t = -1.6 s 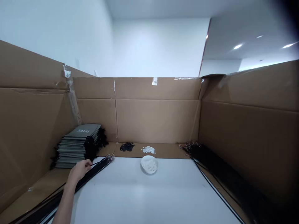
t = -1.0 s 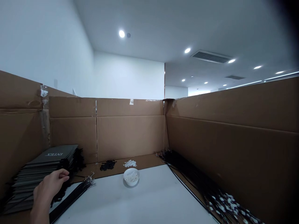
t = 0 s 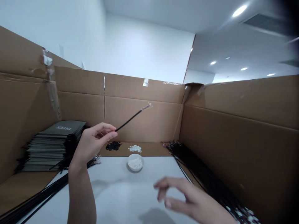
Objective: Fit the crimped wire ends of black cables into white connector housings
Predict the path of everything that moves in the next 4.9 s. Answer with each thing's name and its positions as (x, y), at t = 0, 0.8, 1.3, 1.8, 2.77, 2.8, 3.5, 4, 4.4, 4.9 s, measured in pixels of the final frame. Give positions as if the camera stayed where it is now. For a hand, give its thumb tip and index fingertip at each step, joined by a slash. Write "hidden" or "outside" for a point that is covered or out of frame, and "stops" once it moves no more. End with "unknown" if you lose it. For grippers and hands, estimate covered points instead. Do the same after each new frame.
black cable with crimped wire ends: (65, 159) (182, 157) (182, 154) (181, 151) (162, 160) (162, 160) (158, 162) (158, 162) (156, 163) (155, 163)
left hand: (117, 133)/(114, 132) (134, 138)/(133, 143) (142, 160)/(141, 158) unknown
right hand: (170, 201)/(160, 190) (234, 147)/(231, 149) unknown

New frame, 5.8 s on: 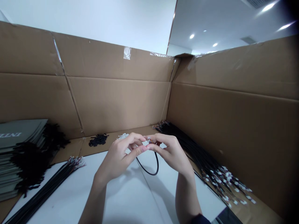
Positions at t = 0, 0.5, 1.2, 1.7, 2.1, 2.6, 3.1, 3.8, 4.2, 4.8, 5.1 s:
left hand: (146, 146)/(145, 143) (140, 141)/(143, 142) (140, 142)/(143, 142) (142, 142)/(144, 141) (142, 145)/(145, 142) (142, 146)/(146, 142) (143, 145)/(145, 141) (142, 147)/(146, 147) (143, 149)/(145, 151) (143, 146)/(143, 144) (143, 147)/(146, 142)
right hand: (145, 146)/(142, 142) (143, 146)/(142, 146) (142, 146)/(143, 146) (142, 146)/(141, 145) (142, 146)/(141, 146) (142, 144)/(142, 145) (143, 143)/(142, 143) (143, 143)/(143, 142) (144, 149)/(149, 149) stops

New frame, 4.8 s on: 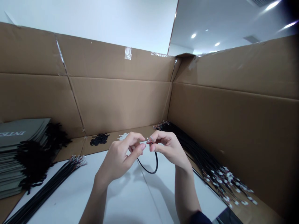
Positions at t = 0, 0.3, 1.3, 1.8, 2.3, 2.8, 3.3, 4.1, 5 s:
left hand: (143, 146)/(144, 143) (143, 146)/(146, 141) (141, 144)/(143, 140) (141, 145)/(143, 145) (136, 143)/(139, 146) (137, 144)/(140, 146) (140, 146)/(143, 148) stops
right hand: (147, 150)/(151, 147) (147, 149)/(151, 148) (147, 148)/(151, 148) (147, 148)/(151, 148) (147, 144)/(149, 148) (148, 142)/(150, 146) stops

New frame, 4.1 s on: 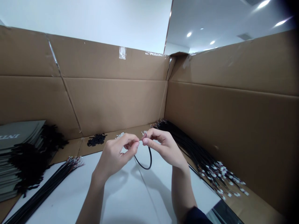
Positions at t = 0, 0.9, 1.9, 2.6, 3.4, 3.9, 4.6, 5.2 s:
black cable with crimped wire ends: (151, 163) (151, 163) (151, 163) (151, 163) (151, 163) (150, 160) (143, 155) (144, 158)
small white connector housing: hidden hidden hidden hidden hidden hidden (120, 133) (131, 137)
left hand: (135, 144)/(137, 143) (136, 143)/(138, 143) (136, 143)/(137, 144) (135, 145)/(136, 146) (135, 146)/(137, 147) (134, 142)/(136, 143) (124, 135)/(116, 135) (137, 141)/(132, 137)
right hand: (142, 140)/(146, 145) (144, 140)/(147, 145) (144, 140)/(147, 145) (143, 142)/(148, 146) (143, 141)/(147, 146) (142, 138)/(144, 139) (135, 133)/(137, 135) (137, 139)/(143, 140)

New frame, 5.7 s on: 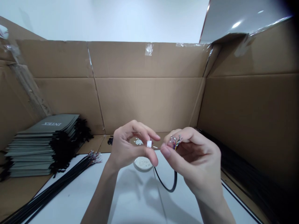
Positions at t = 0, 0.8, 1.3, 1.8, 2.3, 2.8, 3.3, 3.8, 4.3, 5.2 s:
black cable with crimped wire ends: (175, 184) (167, 186) (165, 185) (165, 186) (164, 187) (163, 187) (163, 186) (164, 185) (165, 187) (164, 188)
small white connector housing: (149, 144) (142, 147) (141, 145) (143, 144) (143, 142) (145, 144) (149, 137) (152, 131) (147, 138) (144, 142)
left hand: (164, 159)/(146, 143) (149, 169)/(138, 148) (147, 165)/(139, 146) (155, 163)/(139, 144) (156, 159)/(140, 143) (157, 159)/(143, 147) (155, 145)/(153, 140) (152, 133)/(159, 132) (145, 146)/(151, 122) (136, 125)/(150, 136)
right hand: (159, 147)/(171, 151) (150, 152)/(161, 154) (149, 150)/(158, 152) (151, 145)/(159, 149) (150, 145)/(158, 149) (148, 146)/(155, 147) (152, 138)/(158, 141) (153, 134)/(157, 137) (149, 140)/(153, 143) (146, 145)/(150, 145)

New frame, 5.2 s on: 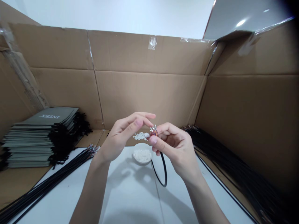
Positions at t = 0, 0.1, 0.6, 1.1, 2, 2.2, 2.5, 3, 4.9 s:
black cable with crimped wire ends: (166, 178) (167, 178) (166, 179) (164, 182) (170, 182) (166, 183) (162, 180) (171, 181) outside
small white connector housing: (147, 135) (147, 136) hidden hidden hidden hidden hidden hidden (158, 183)
left hand: (140, 118)/(152, 129) (146, 126)/(153, 130) (150, 137)/(153, 132) (146, 142)/(153, 136) (142, 148)/(157, 146) (145, 147)/(160, 149) (147, 137)/(153, 140) (155, 134)/(158, 132) unknown
right hand: (149, 138)/(152, 138) (148, 139)/(153, 138) (145, 143)/(152, 138) (140, 149)/(149, 147) (141, 155)/(149, 154) (146, 151)/(150, 149) (153, 134)/(151, 137) (159, 132)/(158, 137) (166, 168)/(171, 169)

